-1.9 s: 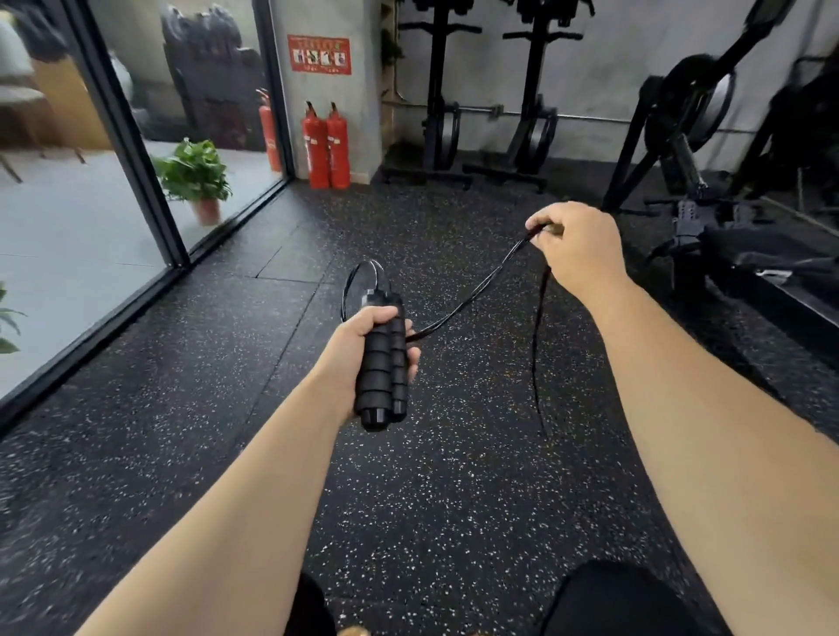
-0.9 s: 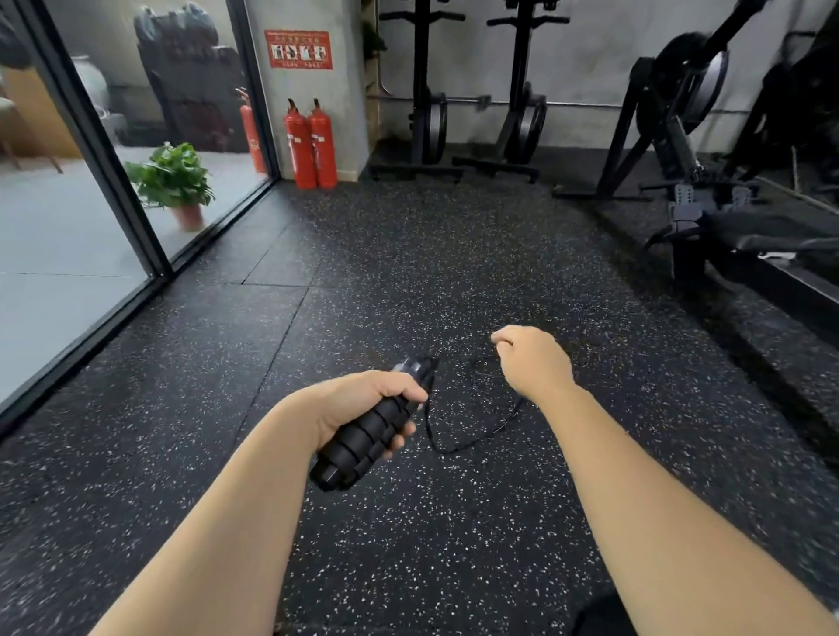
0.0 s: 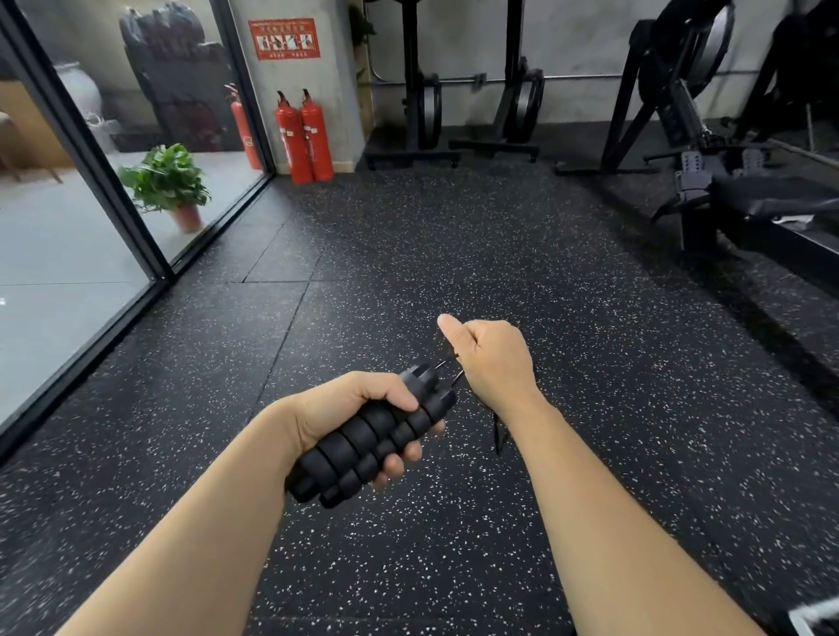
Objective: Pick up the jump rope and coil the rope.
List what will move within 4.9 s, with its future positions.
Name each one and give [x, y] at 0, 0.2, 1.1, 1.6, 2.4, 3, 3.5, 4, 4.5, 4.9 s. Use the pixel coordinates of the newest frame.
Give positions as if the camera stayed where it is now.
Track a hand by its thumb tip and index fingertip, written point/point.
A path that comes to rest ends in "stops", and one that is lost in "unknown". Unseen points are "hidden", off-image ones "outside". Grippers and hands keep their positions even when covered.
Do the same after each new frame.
black jump rope with foam handles: [372, 437] [369, 430] [339, 381] [370, 389] [338, 383] [405, 426] [359, 357] [346, 348] [357, 352] [339, 368]
left hand: [418, 416]/[443, 435] [410, 413]/[440, 427] [358, 385]/[397, 383] [403, 413]/[410, 368] [327, 404]/[314, 374] [391, 425]/[411, 388] [360, 381]/[339, 353] [351, 375]/[323, 356] [375, 384]/[339, 365] [331, 385]/[315, 368]
right hand: [442, 312]/[475, 361] [442, 301]/[475, 350] [477, 284]/[477, 327] [386, 355]/[401, 384] [377, 326]/[419, 356] [390, 333]/[437, 360] [395, 367]/[389, 395] [340, 349]/[381, 390] [364, 339]/[397, 384] [378, 336]/[423, 374]

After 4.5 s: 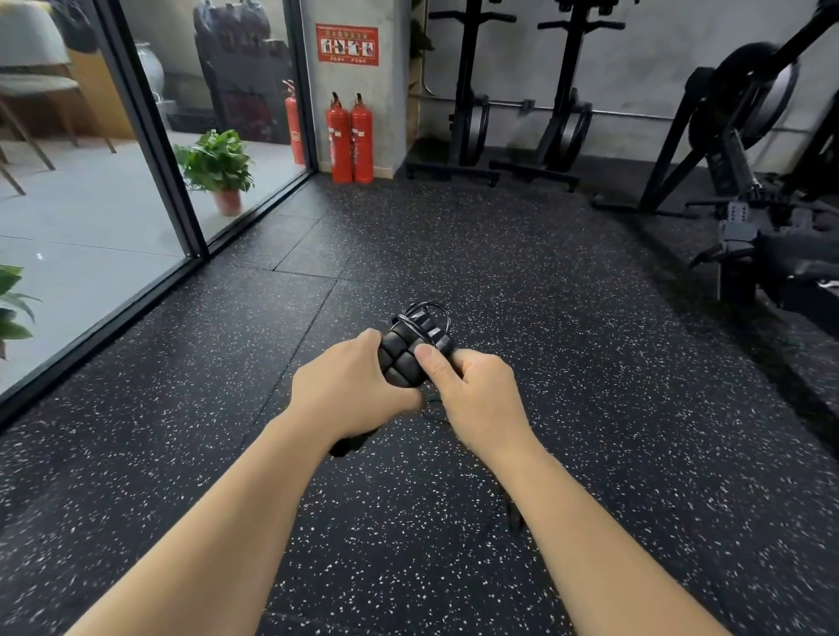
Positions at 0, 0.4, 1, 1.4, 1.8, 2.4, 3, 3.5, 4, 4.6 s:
black jump rope with foam handles: [406, 357] [387, 370] [489, 455] [449, 371] [388, 350] [461, 424] [475, 400] [407, 351] [459, 416] [501, 424]
left hand: [418, 391]/[385, 366] [370, 386]/[358, 366] [465, 453]/[464, 434] [452, 421]/[433, 385] [401, 387]/[376, 373] [444, 413]/[444, 394] [462, 456]/[468, 411] [416, 396]/[401, 390] [434, 411]/[441, 370] [481, 462]/[502, 408]
right hand: [418, 344]/[445, 395] [435, 344]/[479, 389] [460, 360]/[510, 391] [488, 378]/[484, 407] [460, 371]/[476, 423] [441, 355]/[492, 388] [465, 379]/[480, 399] [479, 364]/[482, 406] [439, 339]/[486, 385] [474, 362]/[514, 394]

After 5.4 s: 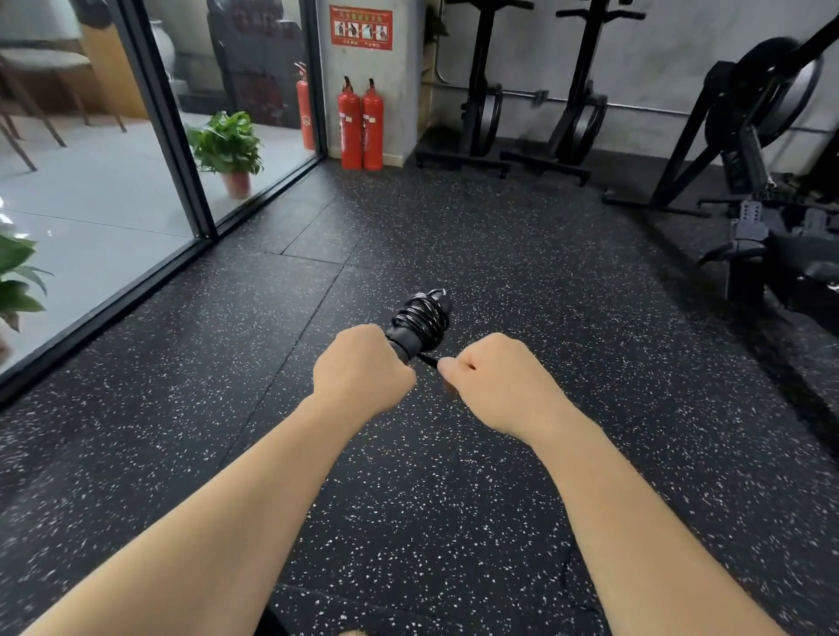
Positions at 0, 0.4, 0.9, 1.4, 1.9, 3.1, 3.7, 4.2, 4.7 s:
black jump rope with foam handles: [414, 330] [490, 416] [503, 370] [429, 327] [453, 378] [503, 325] [444, 324] [446, 330] [423, 321]
left hand: [393, 364]/[380, 362] [443, 401]/[467, 383] [477, 409]/[487, 388] [436, 388]/[440, 373] [418, 384]/[425, 359] [472, 403]/[474, 334] [449, 379]/[407, 332] [457, 373]/[430, 337] [439, 346]/[443, 339]
right hand: [448, 358]/[483, 386] [457, 320]/[506, 362] [516, 376]/[514, 380] [493, 343]/[505, 389] [442, 361]/[484, 379] [497, 362]/[492, 374] [464, 361]/[460, 378] [451, 345]/[466, 374] [472, 338]/[480, 325]

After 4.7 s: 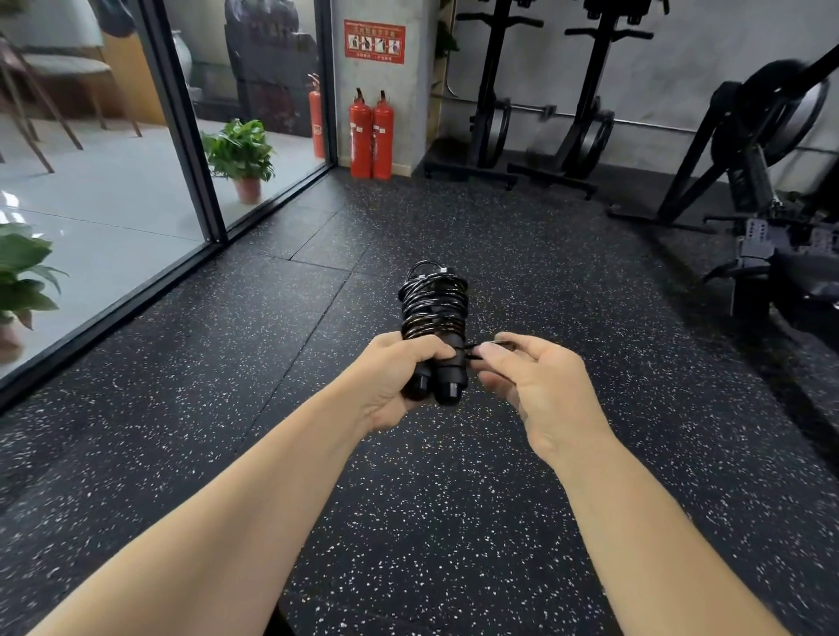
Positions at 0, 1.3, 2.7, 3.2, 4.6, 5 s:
black jump rope with foam handles: [434, 330] [442, 330] [449, 327] [445, 324] [485, 375] [480, 372]
left hand: [449, 356]/[453, 349] [446, 324]/[450, 339] [455, 340]/[466, 337] [449, 327]/[461, 331] [482, 382]/[478, 377] [476, 376]/[468, 375]
right hand: [481, 349]/[489, 336] [450, 354]/[464, 372] [467, 347]/[486, 362] [467, 349]/[484, 363] [480, 388]/[494, 381] [482, 392]/[490, 402]

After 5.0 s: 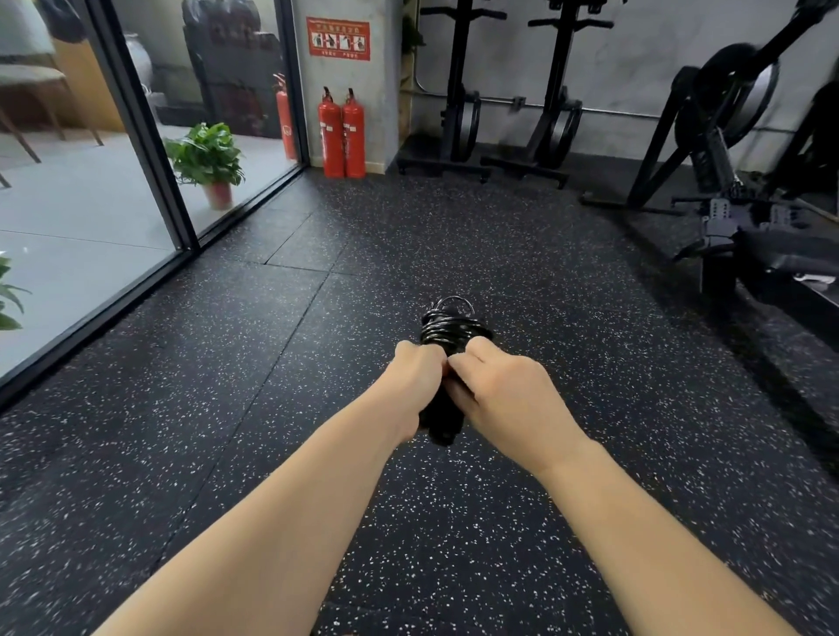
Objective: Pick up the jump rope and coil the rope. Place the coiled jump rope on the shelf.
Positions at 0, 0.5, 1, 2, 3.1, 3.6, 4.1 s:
black jump rope with foam handles: [448, 361] [457, 384] [460, 379] [487, 350] [796, 596] outside outside
left hand: [445, 364]/[440, 365] [448, 378]/[440, 375] [463, 426]/[457, 378] [500, 393]/[482, 349] unknown
right hand: [450, 379]/[460, 389] [469, 383]/[471, 394] [469, 371]/[476, 369] [496, 329]/[482, 348] [812, 570]/[800, 592] outside outside

